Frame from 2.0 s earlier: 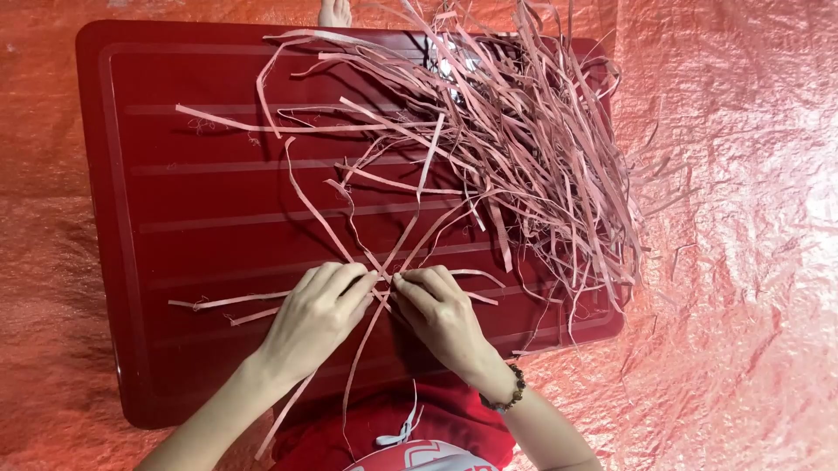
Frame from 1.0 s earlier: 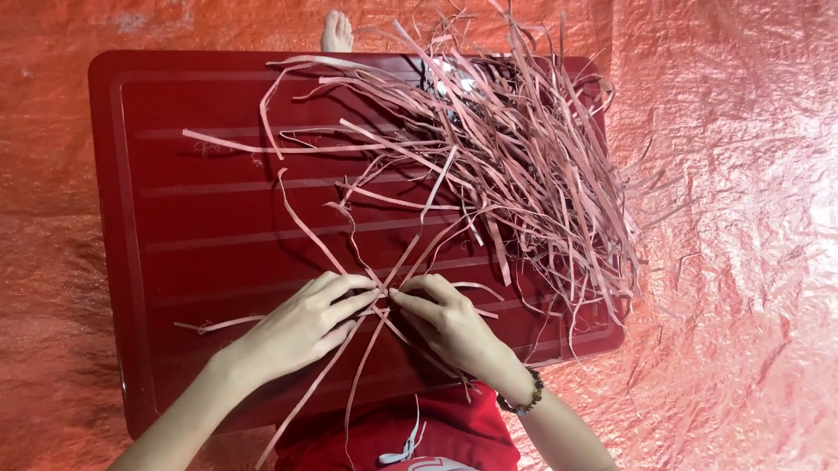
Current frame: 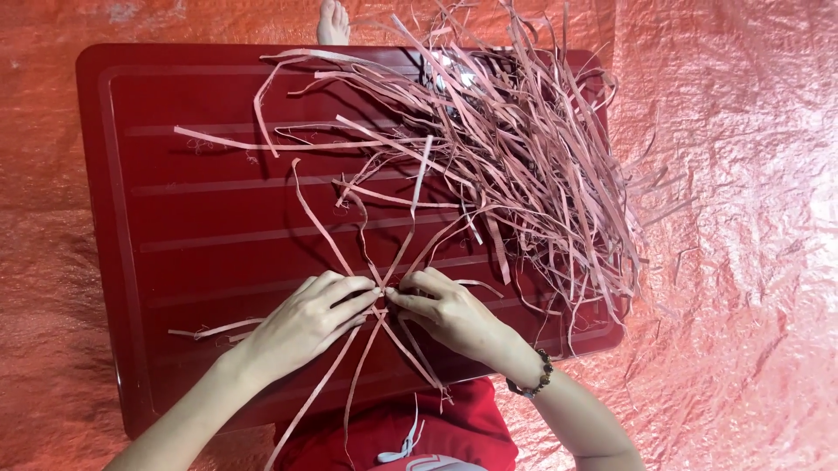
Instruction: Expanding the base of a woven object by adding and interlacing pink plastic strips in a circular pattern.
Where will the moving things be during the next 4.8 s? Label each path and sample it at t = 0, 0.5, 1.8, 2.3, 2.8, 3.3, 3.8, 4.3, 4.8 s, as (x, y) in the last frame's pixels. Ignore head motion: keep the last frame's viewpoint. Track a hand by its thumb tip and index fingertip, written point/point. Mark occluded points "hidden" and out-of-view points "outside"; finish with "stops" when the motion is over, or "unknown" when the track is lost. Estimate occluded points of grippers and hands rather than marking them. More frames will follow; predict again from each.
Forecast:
left hand: (363, 319)/(373, 301) (378, 334)/(374, 295) (367, 310)/(377, 296) (370, 314)/(375, 301) (377, 315)/(380, 296) (350, 310)/(373, 287) (347, 311)/(375, 291) (365, 324)/(373, 288) (328, 303)/(380, 272)
right hand: (399, 314)/(392, 301) (390, 320)/(385, 292) (389, 310)/(386, 298) (396, 310)/(393, 303) (405, 307)/(396, 300) (397, 300)/(392, 291) (397, 304)/(392, 294) (380, 334)/(391, 292) (383, 319)/(394, 300)

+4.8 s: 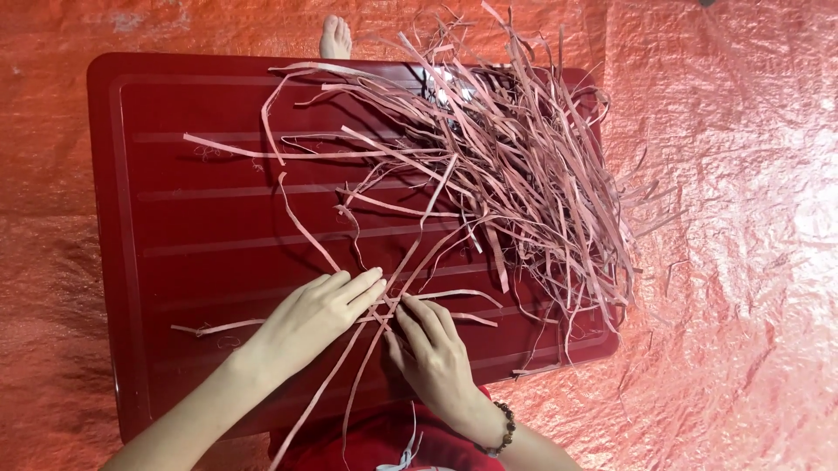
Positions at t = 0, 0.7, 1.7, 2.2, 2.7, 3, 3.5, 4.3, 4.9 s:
left hand: (329, 311)/(382, 280) (348, 296)/(377, 288) (347, 301)/(375, 289) (352, 303)/(379, 286) (358, 301)/(376, 291) (345, 301)/(384, 286) (383, 336)/(370, 306) (379, 327)/(374, 312) (377, 339)/(374, 310)
right hand: (385, 327)/(396, 308) (389, 328)/(394, 311) (386, 322)/(394, 310) (379, 314)/(394, 319) (384, 314)/(392, 323) (386, 331)/(395, 316) (422, 306)/(380, 288) (401, 311)/(384, 289) (428, 306)/(383, 288)

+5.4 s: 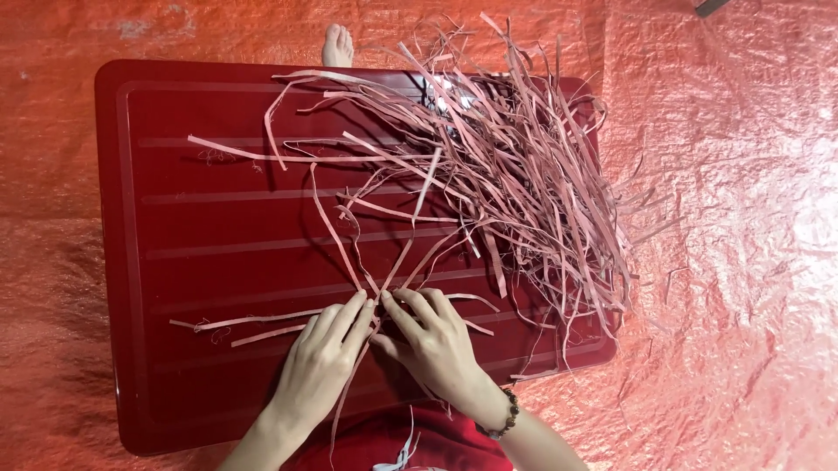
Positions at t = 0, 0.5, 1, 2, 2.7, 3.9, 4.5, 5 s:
left hand: (349, 331)/(368, 303) (378, 341)/(362, 317) (378, 333)/(369, 317) (339, 325)/(374, 301) (337, 319)/(379, 292) (366, 316)/(372, 305) stops
right hand: (369, 331)/(384, 293) (400, 311)/(380, 285) (397, 307)/(376, 289) (379, 334)/(388, 308) (379, 329)/(395, 300) (392, 315)/(389, 305) stops

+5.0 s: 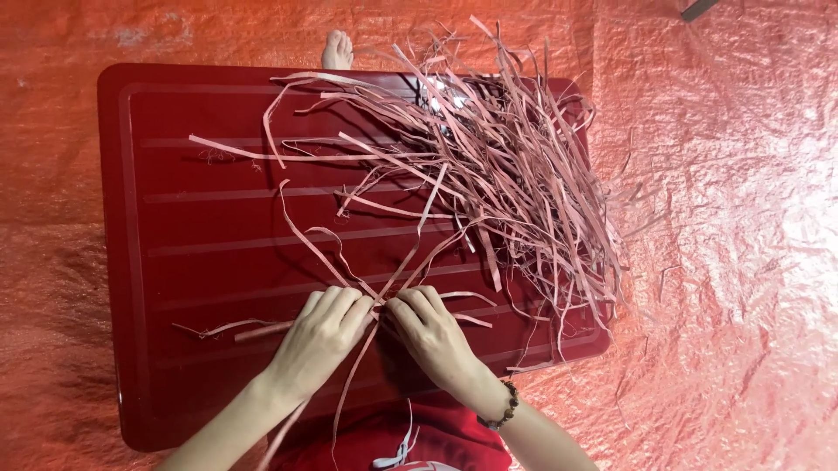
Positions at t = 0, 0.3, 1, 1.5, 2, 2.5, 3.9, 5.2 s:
star-shaped woven base of pink strips: (378, 309) (379, 311) (377, 310) (378, 308) (379, 315) (362, 312) (371, 309) (372, 309)
left hand: (361, 314)/(369, 303) (338, 313)/(372, 280) (348, 301)/(372, 293) (336, 307)/(375, 290) (375, 346)/(367, 310) (358, 343)/(350, 301) (367, 329)/(364, 294) (373, 320)/(371, 303)
right hand: (396, 311)/(387, 300) (380, 324)/(389, 303) (378, 315)/(383, 302) (377, 318)/(383, 300) (404, 330)/(402, 307) (388, 313)/(368, 299) (395, 316)/(389, 307) (410, 312)/(407, 302)

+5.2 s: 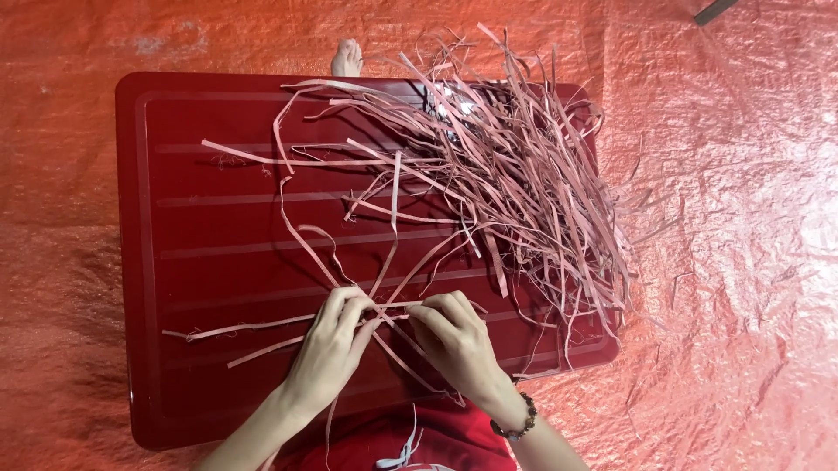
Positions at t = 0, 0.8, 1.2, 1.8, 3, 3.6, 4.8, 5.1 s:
left hand: (375, 323)/(374, 307) (374, 325)/(368, 289) (366, 328)/(367, 288) (375, 322)/(375, 310) (361, 327)/(378, 317) (363, 325)/(381, 316) (352, 332)/(390, 317) (353, 332)/(391, 318)
right hand: (412, 316)/(409, 306) (392, 302)/(398, 277) (374, 306)/(365, 295) (432, 307)/(439, 307) (429, 285)/(421, 266) (438, 302)/(417, 298) (416, 337)/(432, 323) (406, 338)/(413, 335)

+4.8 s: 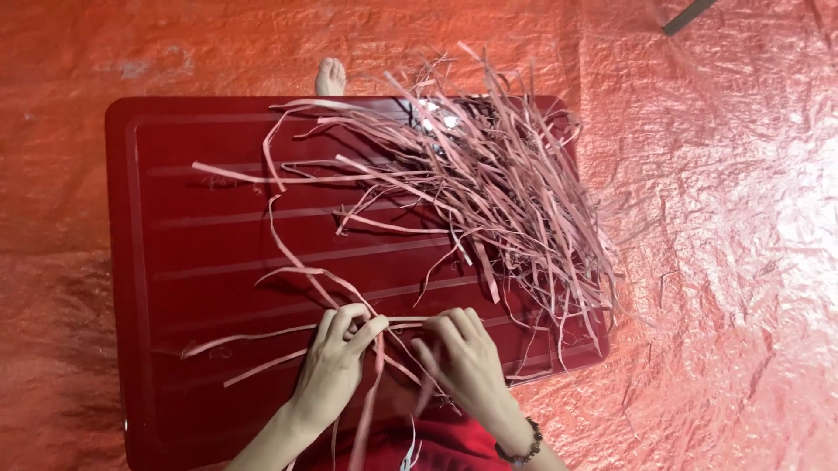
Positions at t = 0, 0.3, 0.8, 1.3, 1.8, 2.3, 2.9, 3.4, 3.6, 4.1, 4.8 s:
single pink plastic strip: (427, 198) (427, 198) (427, 198) (432, 196) (454, 124) (422, 213) (393, 297) (386, 311) (404, 329) (393, 328) (382, 322)
left hand: (350, 340)/(387, 323) (351, 340)/(388, 324) (345, 344)/(387, 324) (343, 342)/(384, 320) (344, 341)/(383, 325) (351, 339)/(385, 326) (353, 338)/(383, 321) (342, 346)/(383, 316) (341, 342)/(381, 316) (346, 343)/(384, 316) (371, 329)/(370, 291)
right hand: (413, 342)/(428, 327) (403, 343)/(410, 339) (501, 290)/(514, 292) (446, 212)/(453, 217) (462, 140)/(452, 144) outside (406, 300)/(382, 299) (387, 312)/(378, 299) (414, 338)/(405, 316) (408, 338)/(406, 337) (395, 332)/(393, 330)

